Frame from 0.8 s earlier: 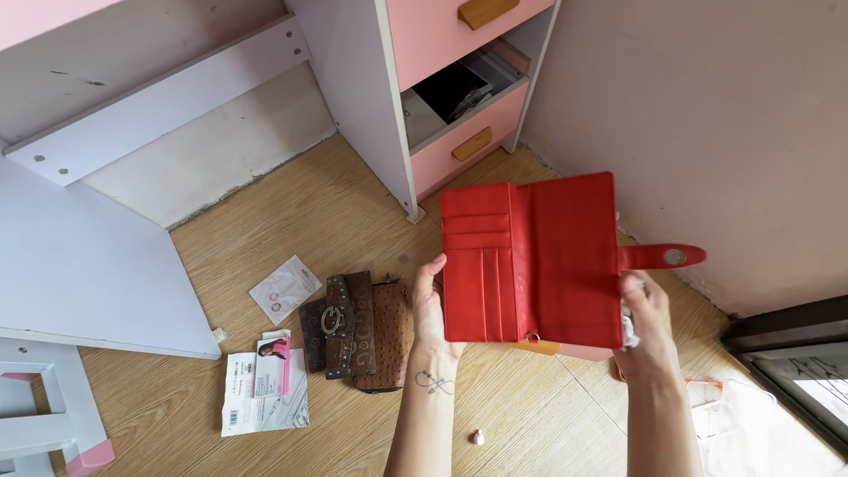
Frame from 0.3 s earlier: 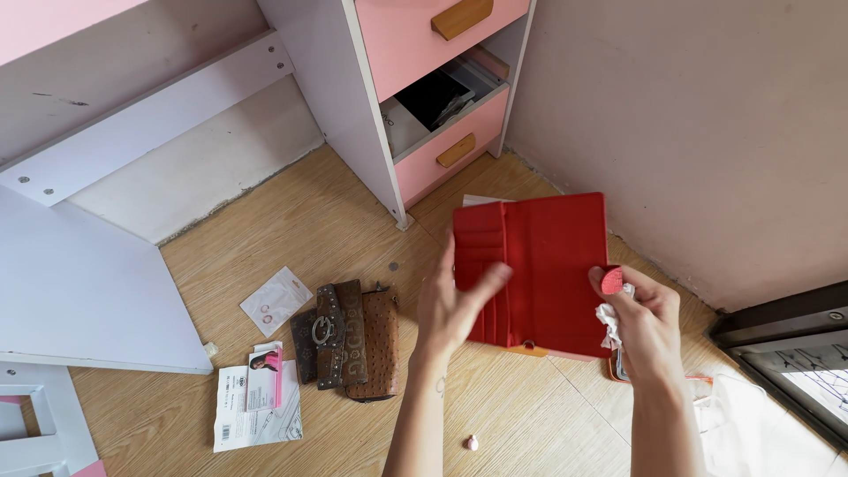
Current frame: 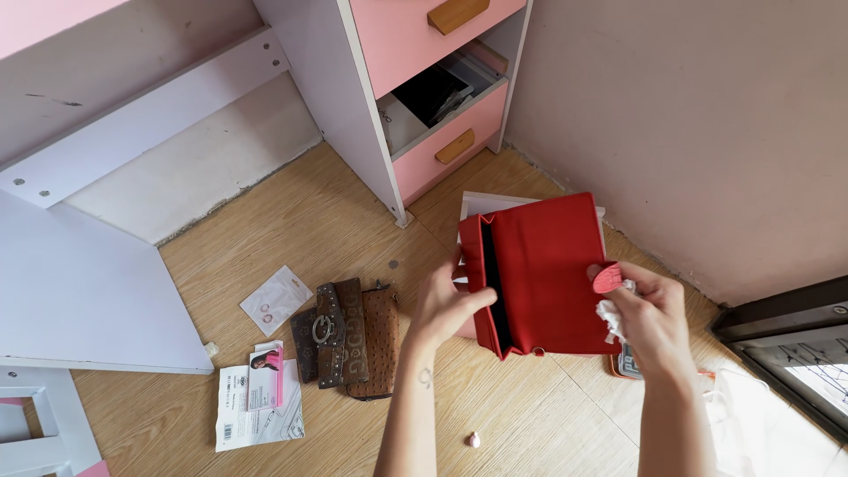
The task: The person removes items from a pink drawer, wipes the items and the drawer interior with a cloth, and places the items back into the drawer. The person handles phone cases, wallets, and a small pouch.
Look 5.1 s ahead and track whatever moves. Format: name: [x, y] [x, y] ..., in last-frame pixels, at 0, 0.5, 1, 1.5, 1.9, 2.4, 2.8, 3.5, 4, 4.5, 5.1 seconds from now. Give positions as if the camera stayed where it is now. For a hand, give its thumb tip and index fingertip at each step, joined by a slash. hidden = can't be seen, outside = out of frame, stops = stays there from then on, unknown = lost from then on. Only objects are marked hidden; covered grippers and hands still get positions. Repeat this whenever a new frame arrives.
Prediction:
red crocodile-pattern wallet: [533, 276] [535, 274] [504, 245] [516, 248] [501, 249] [483, 251] [494, 284] [487, 285] [487, 288] [480, 285] [535, 261]
crumpled white cloth: [612, 317] [630, 313] [584, 305] [545, 302] [538, 305] [527, 304] [558, 296] [542, 296] [556, 297] [548, 296] [590, 290]
left hand: [493, 294]/[470, 250] [472, 304]/[481, 251] [488, 273]/[491, 275] [467, 266]/[491, 248] [472, 249]/[490, 229] [434, 235]/[468, 238] [491, 261]/[498, 277] [494, 258]/[495, 272] [493, 255]/[498, 268] [492, 252]/[497, 265] [455, 257]/[446, 252]
right hand: [607, 281]/[596, 265] [619, 274]/[603, 262] [553, 296]/[559, 256] [525, 300]/[515, 274] [508, 291]/[517, 256] [495, 308]/[513, 249] [531, 277]/[545, 250] [533, 268]/[528, 250] [546, 262]/[542, 250] [528, 275]/[523, 257] [573, 274]/[573, 260]

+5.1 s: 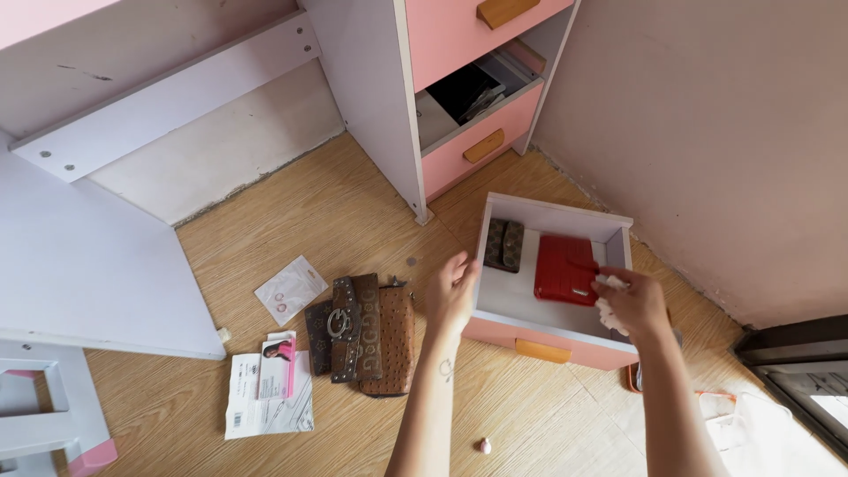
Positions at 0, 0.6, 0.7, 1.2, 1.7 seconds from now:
red crocodile-pattern wallet: [566, 269] [531, 266] stops
crumpled white cloth: [610, 302] [578, 303] [574, 293] [526, 299] [472, 336]
brown studded wallet with buckle: [355, 327] [355, 327] [344, 324] [370, 336] [435, 292]
left hand: [475, 260]/[465, 254] [389, 305]/[343, 295] [371, 310]/[314, 309] [382, 344]/[355, 319] [292, 257]/[322, 252]
right hand: [593, 284]/[593, 270] [566, 294]/[568, 280] [567, 280]/[576, 263] [506, 286]/[516, 261] [462, 330]/[467, 296]

